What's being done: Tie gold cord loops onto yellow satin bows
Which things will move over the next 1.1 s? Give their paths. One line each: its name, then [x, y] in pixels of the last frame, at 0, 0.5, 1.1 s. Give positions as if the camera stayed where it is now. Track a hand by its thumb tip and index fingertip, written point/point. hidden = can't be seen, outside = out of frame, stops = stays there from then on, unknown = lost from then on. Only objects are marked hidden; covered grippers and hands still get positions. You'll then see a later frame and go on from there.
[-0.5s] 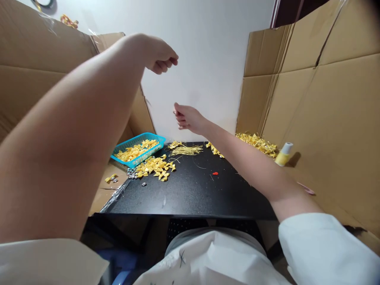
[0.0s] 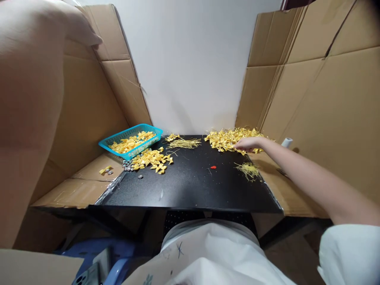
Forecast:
long yellow thread: [190, 123] [197, 129] [206, 159]
right hand: [230, 148]/[241, 147] [214, 138]/[216, 136] [199, 53]/[199, 63]

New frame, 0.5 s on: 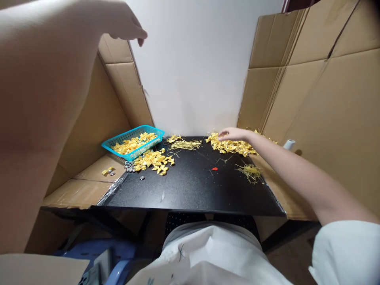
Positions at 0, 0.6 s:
long yellow thread: [199, 131] [207, 160]
left hand: [154, 42]/[143, 44] [182, 48]/[175, 55]
right hand: [216, 139]/[218, 137] [202, 55]/[201, 65]

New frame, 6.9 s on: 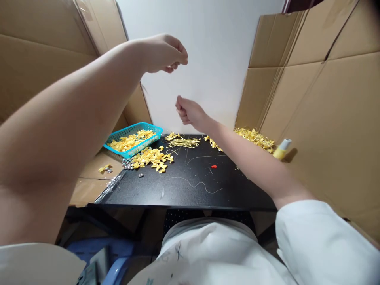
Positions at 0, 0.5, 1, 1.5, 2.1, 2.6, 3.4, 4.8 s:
long yellow thread: [193, 161] [192, 171] [199, 182] stops
red needle threader: [214, 166] [214, 166] [214, 166] [214, 166] [214, 166] hidden hidden [212, 157]
sewing needle: [211, 171] hidden hidden hidden hidden hidden [209, 167] [207, 161]
left hand: [187, 62]/[183, 59] [197, 132]/[198, 132] [205, 152]/[206, 154] [205, 156]/[207, 160] [204, 152]/[206, 159] [205, 152]/[208, 159] [208, 161]/[206, 166] [206, 159]/[205, 161]
right hand: [174, 91]/[181, 107] [196, 158]/[197, 148] [204, 157]/[205, 159] [205, 164]/[205, 166] [205, 166]/[206, 165] [205, 165]/[205, 164] [209, 161]/[209, 163] [210, 159]/[212, 158]

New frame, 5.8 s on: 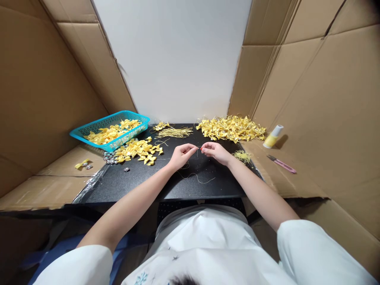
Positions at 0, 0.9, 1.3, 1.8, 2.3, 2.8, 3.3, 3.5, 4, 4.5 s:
long yellow thread: [194, 173] [194, 173] [194, 174] [194, 173] [194, 174] [194, 173] [194, 173] [194, 173] [195, 161] [195, 159]
left hand: [197, 149]/[197, 151] [198, 149]/[197, 152] [198, 149]/[198, 152] [197, 150]/[197, 150] [196, 151]/[196, 151] [194, 153]/[196, 155] [196, 154]/[197, 156] [197, 154]/[198, 156] [196, 150]/[194, 153] [187, 150]/[185, 156]
right hand: [200, 150]/[202, 150] [200, 151]/[202, 150] [200, 151]/[201, 151] [199, 151]/[201, 151] [199, 152]/[200, 152] [198, 156]/[197, 154] [198, 156]/[197, 155] [199, 152]/[199, 151] [205, 144]/[204, 144] [209, 143]/[207, 143]

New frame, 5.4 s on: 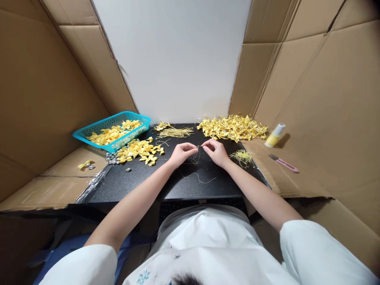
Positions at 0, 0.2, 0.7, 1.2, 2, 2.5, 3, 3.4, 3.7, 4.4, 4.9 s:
red needle threader: [204, 146] [203, 146] [202, 148] [200, 150] [200, 151] [201, 154] [200, 158] [200, 160] [198, 159] [200, 159] [201, 153]
right hand: [204, 147]/[202, 149] [203, 148]/[201, 149] [202, 148]/[201, 150] [201, 152]/[200, 153] [201, 152]/[200, 153] [202, 149]/[200, 153] [199, 151]/[198, 152] [200, 150]/[198, 149] [197, 154]/[195, 155] [203, 147]/[202, 145] [199, 152]/[204, 158]

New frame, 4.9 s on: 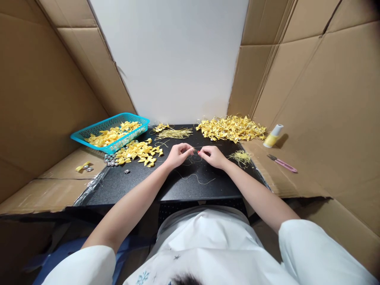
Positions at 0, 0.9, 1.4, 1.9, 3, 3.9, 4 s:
long yellow thread: [193, 162] [193, 159] [190, 153] [192, 150] [189, 151] [189, 148] [186, 147]
red needle threader: [199, 154] [201, 156] [203, 152] [213, 147] [208, 149] hidden hidden
left hand: [194, 149]/[193, 153] [193, 147]/[192, 150] [186, 143]/[187, 146] [189, 146]/[188, 150] [180, 141]/[181, 144] [175, 141]/[176, 144] [172, 140]/[173, 144]
right hand: [198, 153]/[203, 159] [199, 155]/[205, 160] [203, 152]/[208, 157] [212, 143]/[217, 150] [205, 146]/[208, 150] [199, 150]/[205, 155] [199, 151]/[205, 156]

